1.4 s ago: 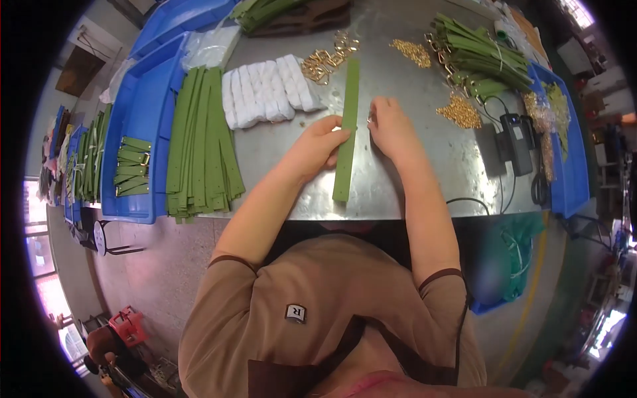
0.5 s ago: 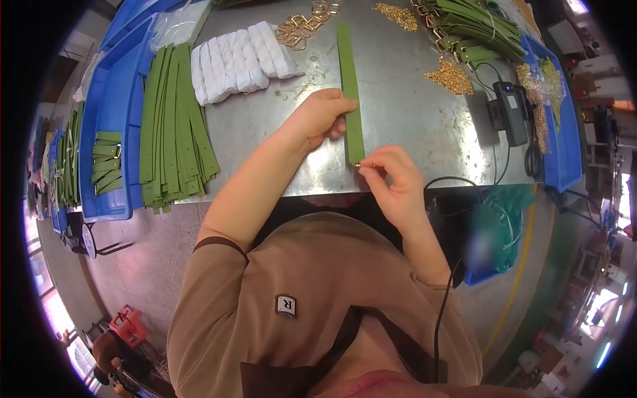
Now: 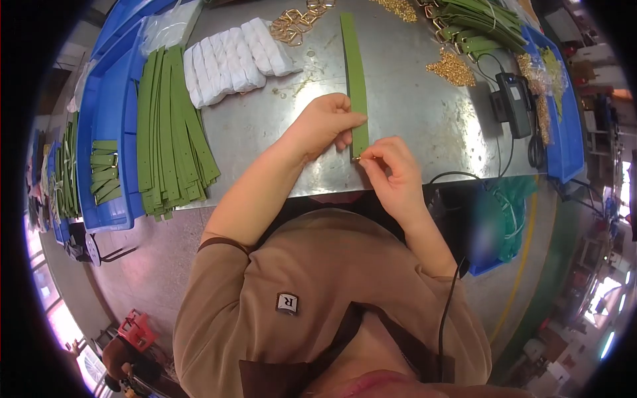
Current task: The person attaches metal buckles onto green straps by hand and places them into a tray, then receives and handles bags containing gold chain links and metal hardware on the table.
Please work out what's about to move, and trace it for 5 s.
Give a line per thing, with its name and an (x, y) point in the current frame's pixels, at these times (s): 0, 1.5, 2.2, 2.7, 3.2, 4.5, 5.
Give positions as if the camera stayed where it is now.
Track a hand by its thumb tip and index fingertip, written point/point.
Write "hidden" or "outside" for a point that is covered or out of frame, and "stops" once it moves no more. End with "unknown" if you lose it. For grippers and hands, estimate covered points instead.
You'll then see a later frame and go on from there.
green strap: (356, 85) (368, 79) (342, 63) (340, 58) (342, 65) (329, 67) (325, 65)
gold square buckle: (359, 158) (357, 154) (358, 145) (359, 144) (354, 146) (353, 140) (351, 134)
left hand: (364, 118)/(359, 118) (363, 126)/(362, 130) (355, 119)/(355, 121) (352, 117)/(351, 118) (349, 114)/(345, 122) (345, 120)/(344, 125) (343, 116)/(339, 120)
right hand: (368, 162)/(369, 156) (362, 143)/(367, 139) (368, 129)/(363, 121) (364, 130)/(360, 127) (360, 134)/(362, 128) (365, 120)/(368, 118) (435, 80)/(443, 81)

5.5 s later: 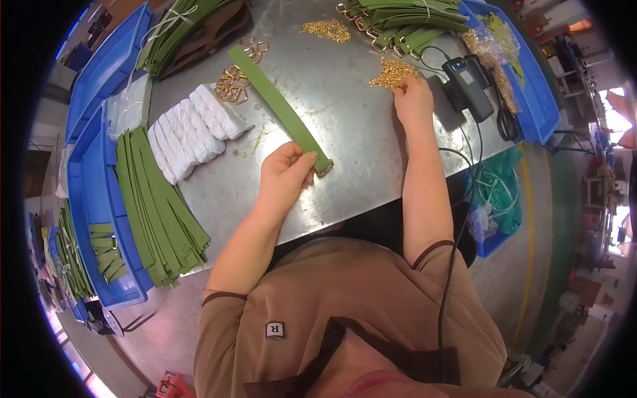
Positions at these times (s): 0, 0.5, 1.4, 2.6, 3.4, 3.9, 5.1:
green strap: (282, 107) (283, 105) (280, 98) (288, 188) (274, 168) (284, 168) (284, 167)
gold square buckle: (325, 170) (328, 167) (333, 166) hidden (341, 149) stops
left hand: (313, 154)/(312, 159) (316, 152)/(317, 155) (324, 151)/(324, 155) (339, 190)/(335, 185) (314, 181)/(314, 166) (312, 75)/(307, 67) (309, 42)/(308, 43)
right hand: (400, 86)/(403, 86) (404, 84)/(406, 84) (340, 160)/(340, 157) (342, 155)/(342, 153) (331, 181)/(330, 162) (330, 187)/(330, 162) (328, 188)/(327, 164)

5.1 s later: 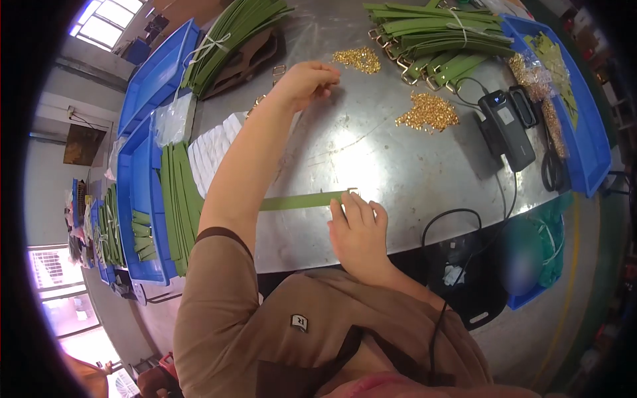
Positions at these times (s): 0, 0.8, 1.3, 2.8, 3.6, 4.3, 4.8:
green strap: (297, 201) (272, 198) (274, 189) (355, 193) (325, 181) (312, 185) (314, 194)
gold square buckle: (353, 193) (359, 191) (360, 192) (365, 191) (335, 151) (304, 120) (305, 121)
left hand: (336, 76)/(336, 76) (339, 198)/(339, 195) (337, 199)/(336, 195) (343, 196)/(338, 188) (310, 217)/(308, 212) (312, 210)/(310, 216) (318, 215)/(321, 216)
right hand: (336, 225)/(337, 204) (342, 228)/(346, 206) (344, 230)/(348, 205) (348, 230)/(355, 208) (323, 206)/(314, 187) (314, 148)/(320, 132) (281, 129)/(288, 118)

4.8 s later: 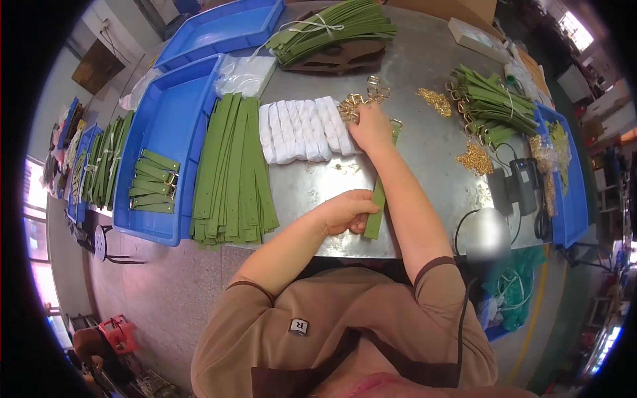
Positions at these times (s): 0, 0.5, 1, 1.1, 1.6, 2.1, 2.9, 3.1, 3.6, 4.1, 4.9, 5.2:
green strap: (379, 187) (387, 179) (412, 176) (412, 176) (412, 177) (414, 173) (408, 168) stops
gold square buckle: (396, 123) (396, 123) (398, 124) (400, 125) (408, 124) (407, 125) (396, 120) (395, 121) (399, 122) (405, 113) (398, 113) (397, 114)
gold square buckle: (353, 118) (399, 173) (425, 217) (422, 215) (411, 223) (411, 226) (413, 221) (414, 223) (413, 224) (408, 216) (413, 217) (414, 218)
left hand: (377, 207)/(378, 208) (386, 201)/(382, 205) (418, 196)/(419, 200) (418, 196)/(418, 201) (414, 204)/(414, 206) (413, 201)/(413, 207) (414, 199)/(411, 204) (414, 200)/(411, 205) (415, 202)/(414, 203) (409, 192)/(407, 196) (409, 198)/(408, 199) (412, 200)/(409, 201)
right hand: (351, 122)/(359, 116) (397, 187)/(404, 174) (415, 229)/(436, 219) (415, 228)/(435, 217) (418, 231)/(421, 224) (415, 214)/(420, 215) (419, 210)/(416, 211) (418, 211)/(417, 210) (418, 211)/(416, 209) (412, 200)/(411, 204) (475, 168)/(475, 169) (453, 195)/(453, 195)

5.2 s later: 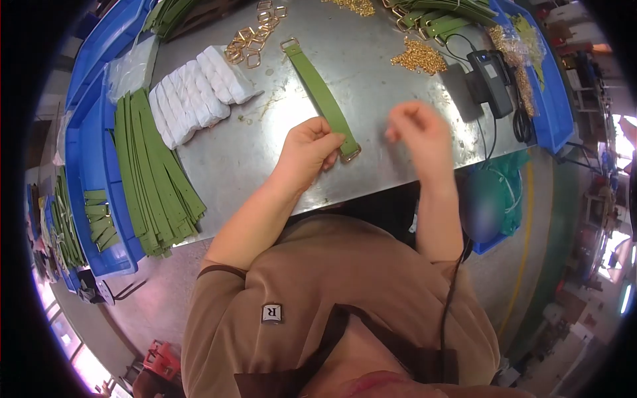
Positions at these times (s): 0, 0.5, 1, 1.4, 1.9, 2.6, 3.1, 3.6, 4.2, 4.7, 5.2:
green strap: (322, 98) (328, 97) (332, 101) (343, 131) (293, 129) (295, 133) (302, 122) (308, 112) (334, 98) (317, 107) (250, 126)
gold square buckle: (289, 44) (288, 54) (294, 56) (258, 90) (220, 136) (225, 139) hidden hidden hidden hidden (221, 132)
gold square buckle: (351, 156) (355, 157) (359, 165) hidden hidden (365, 127) (359, 119) (360, 110) (370, 98) (366, 105) (355, 113)
left hand: (342, 136)/(340, 138) (352, 140)/(353, 142) (356, 146)/(355, 146) (321, 116)/(322, 123) (278, 140)/(294, 148) (257, 35)/(253, 34) (341, 3)/outside outside outside (317, 51)/(313, 53) (320, 114)/(318, 116)
right hand: (393, 117)/(393, 116) (359, 153)/(360, 149) (361, 151)/(362, 148) (375, 141)/(374, 134) (349, 145)/(345, 130) (347, 154)/(349, 132) (346, 146)/(350, 124) (347, 145)/(350, 116) (354, 139)/(356, 122) (347, 144)/(350, 130) (343, 153)/(345, 134)

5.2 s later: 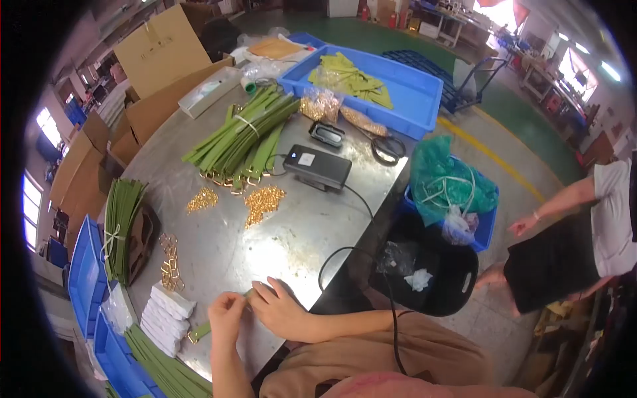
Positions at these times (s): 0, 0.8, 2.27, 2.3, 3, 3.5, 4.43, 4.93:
green strap: (206, 327) (227, 320) (214, 304) (213, 304) (258, 292) (259, 317) outside hidden
gold square buckle: (192, 337) (205, 329) (200, 306) (200, 307) (197, 323) (222, 353) hidden hidden
gold square buckle: (256, 288) (279, 283) (270, 281) (271, 281) (268, 282) (281, 293) (185, 394) hidden
left hand: (241, 298)/(241, 299) (262, 297)/(263, 297) (259, 290)/(252, 288) (258, 290)/(252, 288) (256, 298)/(250, 296) (253, 326)/(254, 322) outside unknown
right hand: (264, 315)/(259, 303) (285, 314)/(275, 296) (274, 310)/(275, 299) (274, 311)/(275, 299) (276, 309)/(273, 301) (286, 316)/(279, 309) (289, 324)/(282, 313) (291, 314)/(284, 307)

